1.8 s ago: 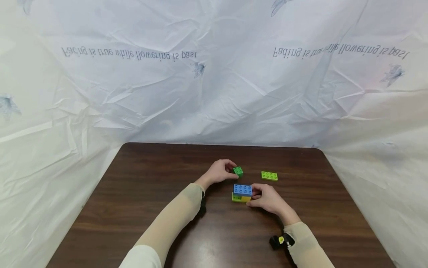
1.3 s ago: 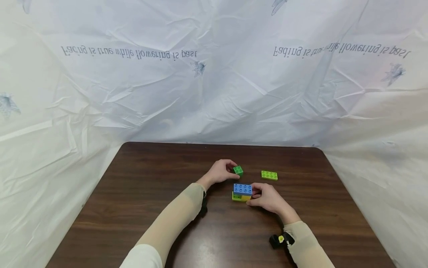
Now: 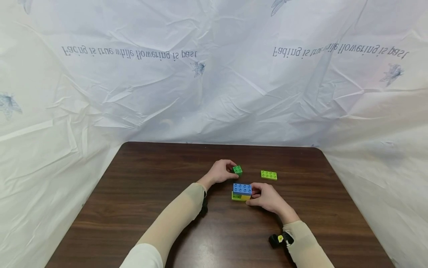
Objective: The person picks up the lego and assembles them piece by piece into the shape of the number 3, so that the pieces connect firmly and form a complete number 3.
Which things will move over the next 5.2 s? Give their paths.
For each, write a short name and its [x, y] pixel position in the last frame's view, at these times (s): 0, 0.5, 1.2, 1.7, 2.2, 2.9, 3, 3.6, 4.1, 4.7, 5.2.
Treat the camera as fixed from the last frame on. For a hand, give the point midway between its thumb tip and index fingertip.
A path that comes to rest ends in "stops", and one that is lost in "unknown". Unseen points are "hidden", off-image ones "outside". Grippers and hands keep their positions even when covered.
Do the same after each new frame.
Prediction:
green square lego brick: [237, 170] [237, 171] [236, 171] [235, 170] [236, 170] [239, 172] [239, 172] [242, 175] [245, 177] [248, 182] [249, 183]
left hand: [239, 173] [239, 172] [237, 172] [236, 171] [238, 171] [241, 173] [241, 173] [244, 177] [247, 180] [249, 184] [250, 185]

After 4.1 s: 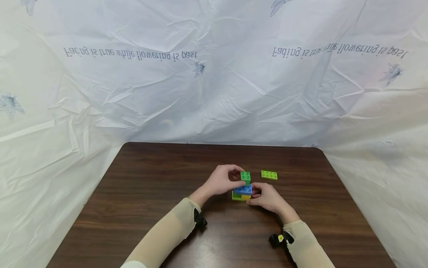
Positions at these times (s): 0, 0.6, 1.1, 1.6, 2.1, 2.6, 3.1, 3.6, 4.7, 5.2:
green square lego brick: [245, 177] [248, 181] stops
left hand: [247, 180] [250, 184] [250, 185] stops

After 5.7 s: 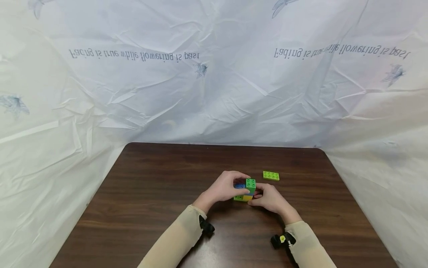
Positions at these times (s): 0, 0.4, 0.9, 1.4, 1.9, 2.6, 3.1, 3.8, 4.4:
left hand: [252, 187] [243, 188] [239, 190] stops
right hand: [249, 198] [249, 198] [250, 198] [249, 199] [250, 199] [268, 185] [278, 173] [278, 176] [278, 177]

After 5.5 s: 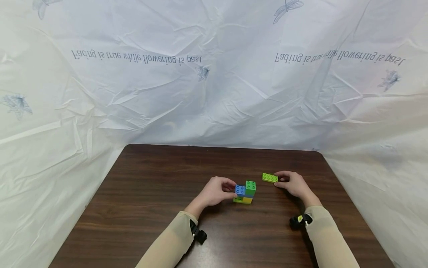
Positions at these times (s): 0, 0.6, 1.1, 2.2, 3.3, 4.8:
flat lime green lego plate: [270, 178] [270, 178] [267, 178] [255, 174] [250, 178] [247, 182]
right hand: [277, 181] [276, 182] [273, 182] [263, 179] [257, 182] [254, 186]

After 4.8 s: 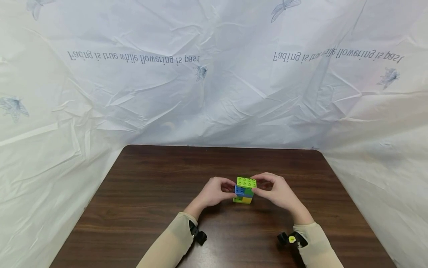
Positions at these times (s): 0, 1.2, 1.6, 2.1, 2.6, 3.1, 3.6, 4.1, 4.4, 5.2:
right hand: [254, 186] [253, 187] [253, 187] [253, 187] [253, 187] [253, 187] [253, 186] [253, 187] [253, 187] [253, 195]

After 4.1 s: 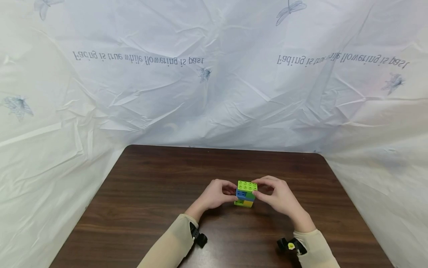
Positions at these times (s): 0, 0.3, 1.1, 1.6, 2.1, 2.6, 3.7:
green square lego brick: [249, 194] [249, 194] [251, 195] [250, 191] [248, 186] [243, 180] [239, 179]
flat lime green lego plate: [247, 186] [247, 186] [247, 187] [246, 182] [244, 176] [239, 172] [235, 173]
blue, yellow and lime lego stack: [244, 199] [244, 199] [243, 199] [243, 198] [242, 196] [239, 193] [236, 191]
left hand: [240, 196] [240, 196] [240, 196] [239, 194] [237, 191] [233, 188] [232, 196]
right hand: [255, 190] [254, 190] [254, 198] [254, 196] [252, 191] [247, 190] [243, 193]

